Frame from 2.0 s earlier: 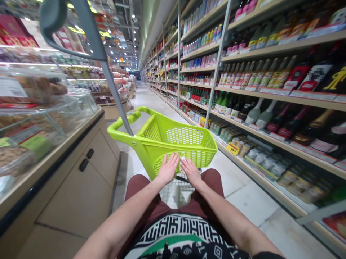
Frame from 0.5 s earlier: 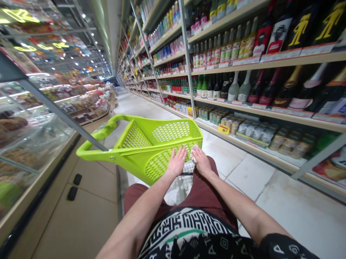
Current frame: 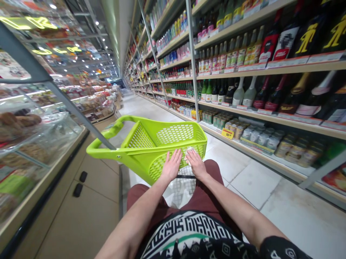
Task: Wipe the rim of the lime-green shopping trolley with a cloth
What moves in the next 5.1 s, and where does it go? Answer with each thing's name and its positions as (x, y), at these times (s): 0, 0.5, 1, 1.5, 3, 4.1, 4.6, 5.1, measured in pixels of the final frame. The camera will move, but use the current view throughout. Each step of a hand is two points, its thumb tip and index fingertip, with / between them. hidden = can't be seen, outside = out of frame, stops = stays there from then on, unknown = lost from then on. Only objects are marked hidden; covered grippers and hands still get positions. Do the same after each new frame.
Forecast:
small white cloth: (189, 152) (176, 152) (165, 152) (155, 152) (134, 166) (163, 144) (161, 142) (129, 143)
left hand: (176, 164)/(182, 154) (165, 166)/(171, 154) (155, 170)/(159, 156) (147, 173)/(149, 159) (126, 180)/(124, 165) (135, 161)/(134, 146) (120, 157)/(115, 143) (127, 154)/(124, 140)
right hand: (191, 161)/(185, 155) (179, 161)/(173, 156) (169, 162)/(162, 158) (160, 163)/(153, 158) (138, 173)/(130, 170) (167, 146)/(161, 141) (166, 144)/(160, 140) (135, 146)/(128, 140)

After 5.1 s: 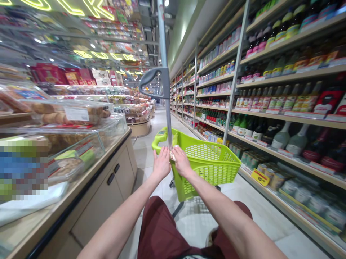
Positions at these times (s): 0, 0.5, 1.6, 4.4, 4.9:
lime-green shopping trolley: (197, 162) (197, 159) (196, 160) (193, 163) (190, 167)
small white cloth: (172, 154) (186, 153) (181, 152) (165, 155) (188, 160)
left hand: (169, 163)/(170, 150) (172, 156)/(172, 150) (175, 156)/(175, 148) unknown
right hand: (177, 158)/(172, 151) (190, 155)/(184, 147) (184, 159)/(178, 154) (169, 156)/(165, 153) (191, 163)/(186, 159)

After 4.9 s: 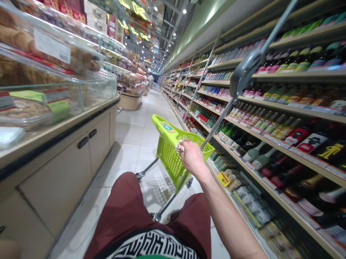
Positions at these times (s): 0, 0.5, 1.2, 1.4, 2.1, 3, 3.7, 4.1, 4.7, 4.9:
lime-green shopping trolley: (180, 155) (183, 155) (179, 153) (179, 153) (180, 152) (181, 156) (184, 156) (190, 154) stops
small white cloth: (180, 147) (175, 149) (195, 150) (198, 150) (203, 147) (179, 135) (184, 136) (196, 140) (176, 133) (193, 141)
right hand: (181, 151)/(178, 146) (180, 154)/(174, 145) (197, 155)/(194, 147) (200, 154)/(196, 147) (204, 152)/(203, 143) (181, 141)/(179, 133) (191, 148)/(196, 138) (197, 151)/(203, 140) (201, 152)/(203, 143) (202, 153)/(204, 143)

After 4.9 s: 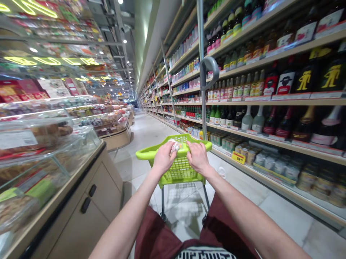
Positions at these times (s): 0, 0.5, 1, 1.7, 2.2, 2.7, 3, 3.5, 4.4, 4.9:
small white cloth: (175, 147) (182, 144) (184, 145) (173, 147) (183, 146) (173, 149) (202, 142) (188, 149) (188, 145) (169, 155)
left hand: (175, 150)/(175, 144) (181, 150)/(182, 143) (184, 150)/(185, 143) (172, 152)/(172, 144) (185, 153)/(185, 144) (172, 159)/(168, 146) (172, 158)/(169, 147) (174, 158)/(170, 149) (160, 162)/(156, 155) (170, 164)/(166, 158)
right hand: (189, 152)/(186, 142) (189, 153)/(187, 142) (191, 153)/(189, 141) (192, 154)/(189, 141) (192, 150)/(189, 138) (176, 156)/(172, 149) (206, 145)/(203, 143) (191, 152)/(188, 147) (192, 147)/(189, 143) (174, 156)/(170, 151)

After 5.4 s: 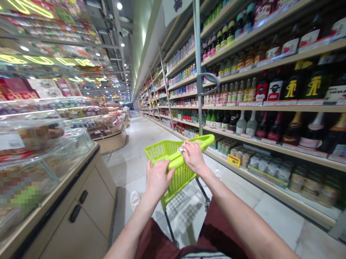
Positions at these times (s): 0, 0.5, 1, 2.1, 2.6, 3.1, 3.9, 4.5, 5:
small white cloth: (182, 150) (188, 145) (187, 150) (192, 156) (187, 158) (188, 175) (194, 160) (203, 162) (199, 152)
left hand: (174, 169)/(172, 163) (178, 171)/(173, 167) (179, 168)/(173, 157) (179, 174)/(175, 161) (179, 175)/(177, 162) (175, 177)/(173, 162) (179, 186)/(181, 170) (183, 194)/(187, 177) (180, 186)/(182, 169)
right hand: (185, 151)/(181, 148) (191, 148)/(187, 145) (191, 153)/(186, 150) (193, 157)/(190, 153) (186, 160)/(185, 158) (192, 186)/(188, 184) (197, 174)/(191, 172) (207, 172)/(200, 167) (200, 162)/(194, 157)

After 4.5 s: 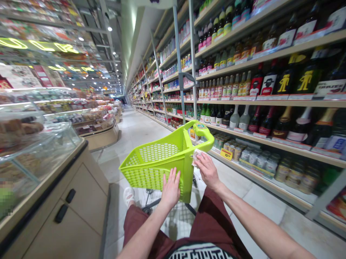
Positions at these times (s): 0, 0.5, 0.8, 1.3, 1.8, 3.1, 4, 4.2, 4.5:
small white cloth: (196, 156) (192, 146) (178, 167) (170, 164) (165, 162) (163, 158) (155, 178) (137, 171) (144, 184)
left hand: (176, 189)/(180, 172) (173, 180)/(174, 164) (170, 184)/(172, 168) (162, 182)/(163, 166) (159, 181)/(159, 166) (150, 181)/(149, 166) (139, 189)/(139, 173) (129, 197)/(126, 182) (128, 202)/(127, 185)
right hand: (200, 166)/(193, 162) (193, 157)/(187, 152) (180, 178)/(176, 176) (172, 175)/(168, 173) (167, 174)/(164, 172) (165, 171)/(159, 169) (155, 188)/(152, 186) (141, 184)/(136, 183) (142, 193)/(140, 192)

